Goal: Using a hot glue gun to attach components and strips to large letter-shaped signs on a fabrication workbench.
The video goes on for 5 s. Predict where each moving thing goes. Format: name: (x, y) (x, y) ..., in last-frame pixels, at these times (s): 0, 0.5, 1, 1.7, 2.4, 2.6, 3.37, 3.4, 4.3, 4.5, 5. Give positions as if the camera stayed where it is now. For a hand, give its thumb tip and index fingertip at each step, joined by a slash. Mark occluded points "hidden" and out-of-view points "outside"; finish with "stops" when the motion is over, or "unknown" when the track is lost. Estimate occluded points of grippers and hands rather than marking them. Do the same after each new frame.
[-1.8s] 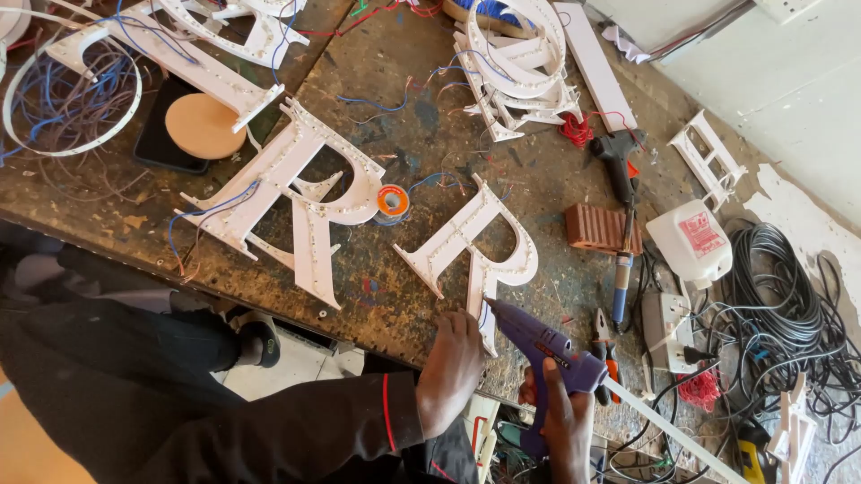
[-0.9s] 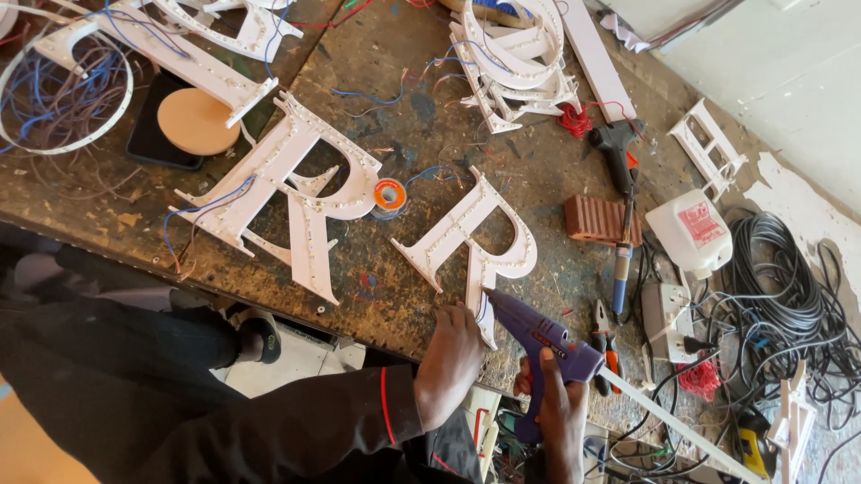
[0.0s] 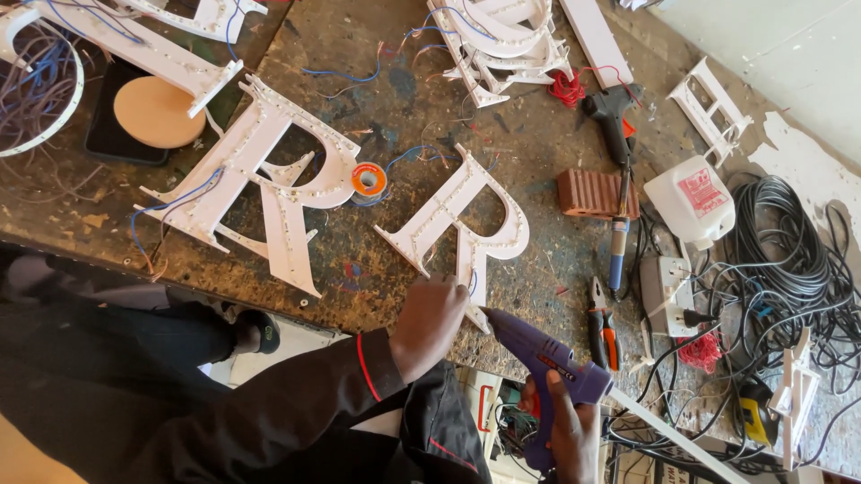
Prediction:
purple hot glue gun with glue stick: (552, 360) (553, 356) (565, 387) (575, 372) (543, 298) (542, 296) (566, 301) stops
right hand: (553, 372)/(538, 376) (553, 371)/(544, 366) (564, 398)/(549, 401) (576, 387)/(563, 378) (539, 308)/(528, 301) (539, 307)/(528, 303) (568, 314)/(549, 304) (568, 312)/(545, 305) (562, 307)/(550, 299) (563, 304)/(548, 299) (561, 309)/(545, 314)

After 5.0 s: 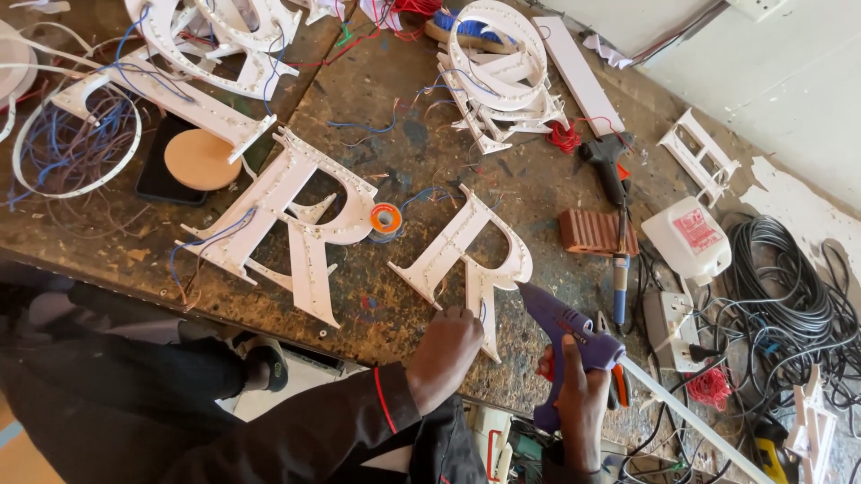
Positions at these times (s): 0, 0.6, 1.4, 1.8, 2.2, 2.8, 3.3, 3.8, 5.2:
purple hot glue gun with glue stick: (570, 331) (573, 295) (563, 312) (504, 320) (487, 327) (487, 328) (488, 329) (495, 329) (508, 286)
left hand: (465, 338)/(467, 338) (462, 338)/(465, 340) (457, 342)/(455, 343) (394, 273)/(399, 274) (403, 275)/(406, 278) (407, 272)/(409, 271) (407, 270)/(405, 278) (408, 275)/(410, 273) (396, 276)/(406, 272)
right hand: (568, 339)/(552, 344) (570, 303)/(555, 311) (566, 322)/(549, 314) (509, 333)/(505, 332) (490, 337)/(474, 347) (490, 341)/(483, 349) (490, 337)/(478, 344) (497, 340)/(487, 345) (507, 297)/(491, 311)

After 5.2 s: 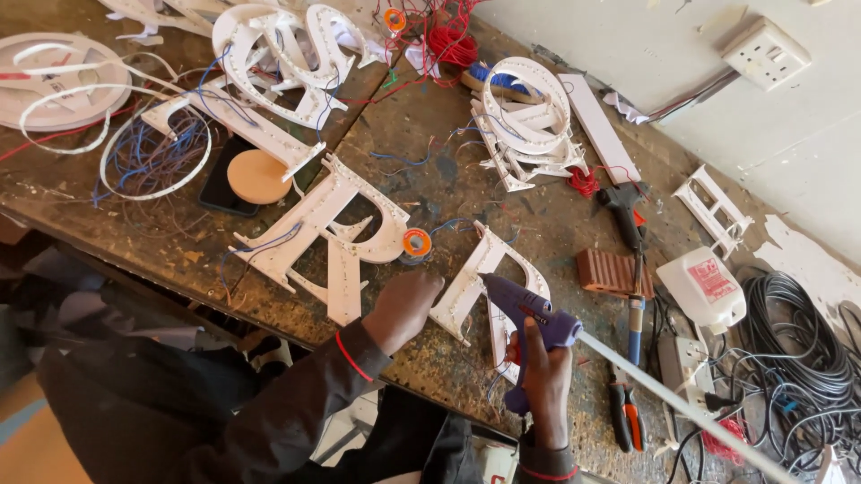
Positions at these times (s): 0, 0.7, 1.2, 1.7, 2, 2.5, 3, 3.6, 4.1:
purple hot glue gun with glue stick: (530, 312) (530, 304) (523, 321) (544, 302) (548, 280) (558, 275) (556, 255) (586, 251) (604, 244)
left hand: (422, 297)/(431, 294) (422, 296)/(428, 299) (424, 300)/(433, 295) (423, 299)/(435, 292) (429, 291)/(430, 291) (422, 296)/(434, 288) (412, 301)/(432, 288) (420, 311)/(436, 295) (426, 316)/(440, 293)
right hand: (529, 322)/(512, 335) (531, 317)/(519, 326) (522, 334)/(511, 343) (544, 318)/(535, 322) (544, 285)/(529, 309) (554, 282)/(544, 308) (553, 267)/(555, 288) (576, 253)/(571, 269) (593, 247)/(578, 236)

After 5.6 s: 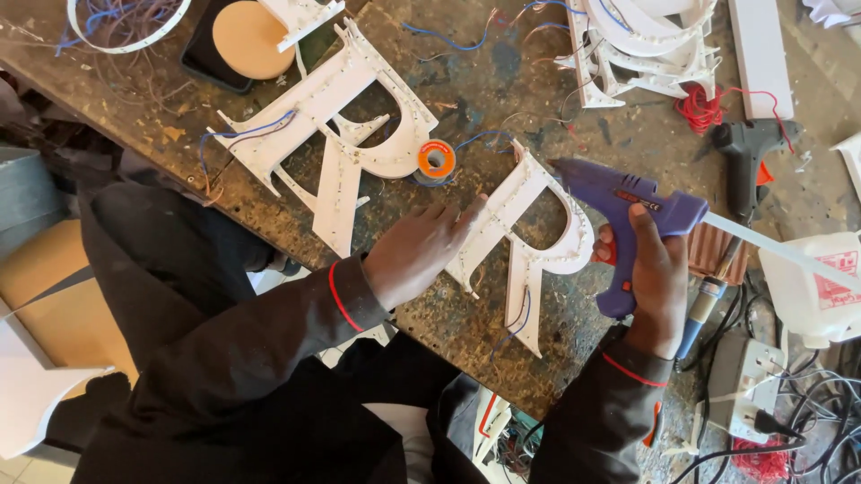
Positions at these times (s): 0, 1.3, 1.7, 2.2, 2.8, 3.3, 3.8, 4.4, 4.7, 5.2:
purple hot glue gun with glue stick: (635, 204) (623, 202) (663, 198) (685, 199) (701, 201) (707, 199) (706, 196) (722, 206) (741, 209) (777, 228)
smaller white letter R sign: (513, 235) (513, 235) (513, 235) (532, 219) (546, 209) (533, 187) (331, 88) (305, 113) stops
white letter O sign: (648, 11) (648, 11) (648, 11) (648, 11) (648, 11) (648, 11) (648, 11) (648, 11) outside outside
left hand: (428, 242)/(481, 193) (427, 244)/(474, 210) (430, 246)/(467, 216) (438, 239)/(452, 234) (471, 213)/(475, 209) (442, 190)/(447, 186) (191, 56)/(191, 66) (493, 70)/(476, 56) (603, 18)/outside (589, 38)/(669, 9)
right hand: (626, 199)/(608, 219) (625, 205)/(608, 216) (668, 204)/(648, 207) (690, 205)/(680, 196) (710, 213)/(694, 194) (715, 214)/(697, 192) (709, 207)/(696, 190) (703, 218)/(705, 211) (714, 219)/(706, 216) (753, 228)/(725, 220)

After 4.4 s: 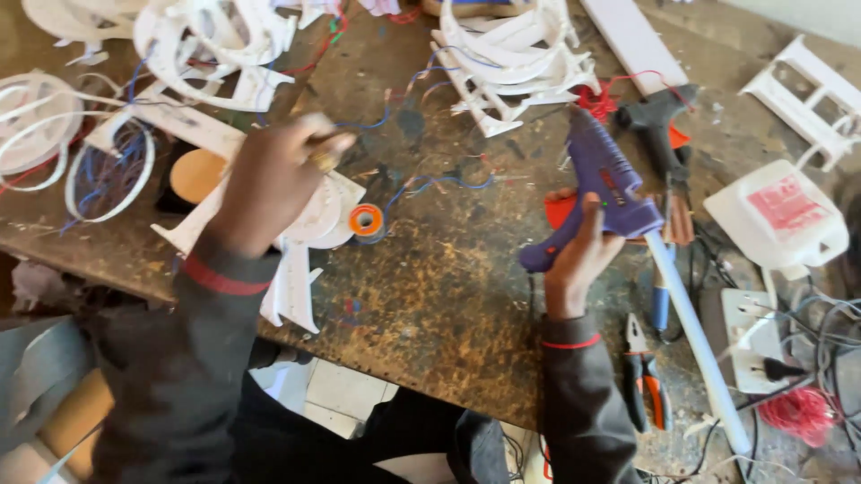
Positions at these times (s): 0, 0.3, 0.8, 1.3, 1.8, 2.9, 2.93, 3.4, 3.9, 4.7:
purple hot glue gun with glue stick: (604, 181) (617, 179) (638, 185) (672, 197) (551, 391) (528, 374) (529, 374) (533, 370) (528, 373) (523, 373)
white letter O sign: (503, 27) (516, 11) (487, 3) (454, 330) (430, 267) stops
left hand: (347, 144)/(337, 138) (469, 68)/(484, 47) (447, 90)/(496, 49) (452, 407)/(474, 367) (419, 324)/(435, 299) (435, 343)/(443, 328) stops
right hand: (591, 197)/(595, 190) (598, 194)/(593, 194) (617, 193)/(595, 193) (647, 212)/(679, 203) (548, 420)/(567, 381) (528, 391)/(524, 399) (527, 391)/(524, 396) (532, 390)/(528, 392) (528, 394)/(522, 399) (520, 390)/(522, 384)

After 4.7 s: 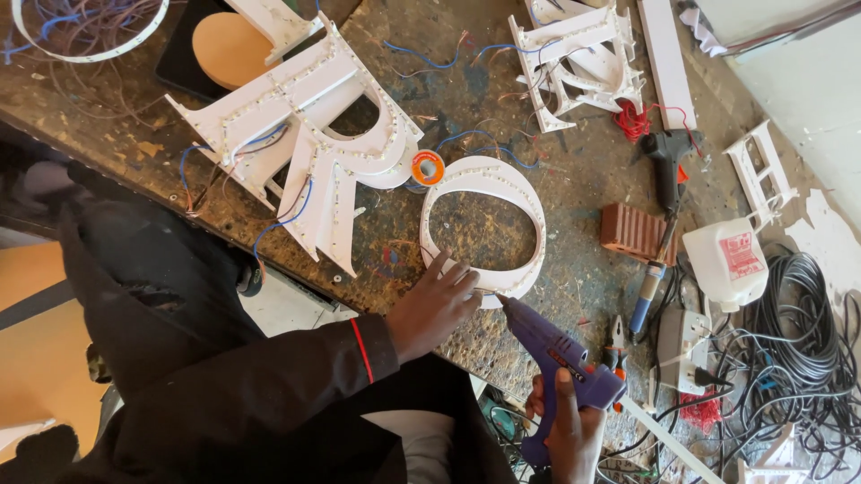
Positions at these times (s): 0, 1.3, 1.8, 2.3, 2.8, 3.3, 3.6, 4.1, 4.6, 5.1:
purple hot glue gun with glue stick: (558, 355) (558, 361) (581, 367) (546, 329) (544, 347) (527, 348) (540, 335) (575, 341) (585, 349) (529, 341)
left hand: (458, 309)/(474, 297) (454, 307)/(475, 296) (455, 301)/(474, 294) outside outside outside (573, 483)/(593, 481) (596, 461)/(609, 470) (446, 282)/(465, 267) (439, 291)/(424, 291)
right hand: (562, 370)/(547, 363) (562, 375)/(546, 366) (573, 383)/(554, 382) (515, 370)/(525, 352) (525, 367)/(534, 335) (546, 405)/(531, 373) (578, 369)/(541, 345) (554, 371)/(575, 346) (582, 364)/(579, 348) (532, 364)/(532, 348)

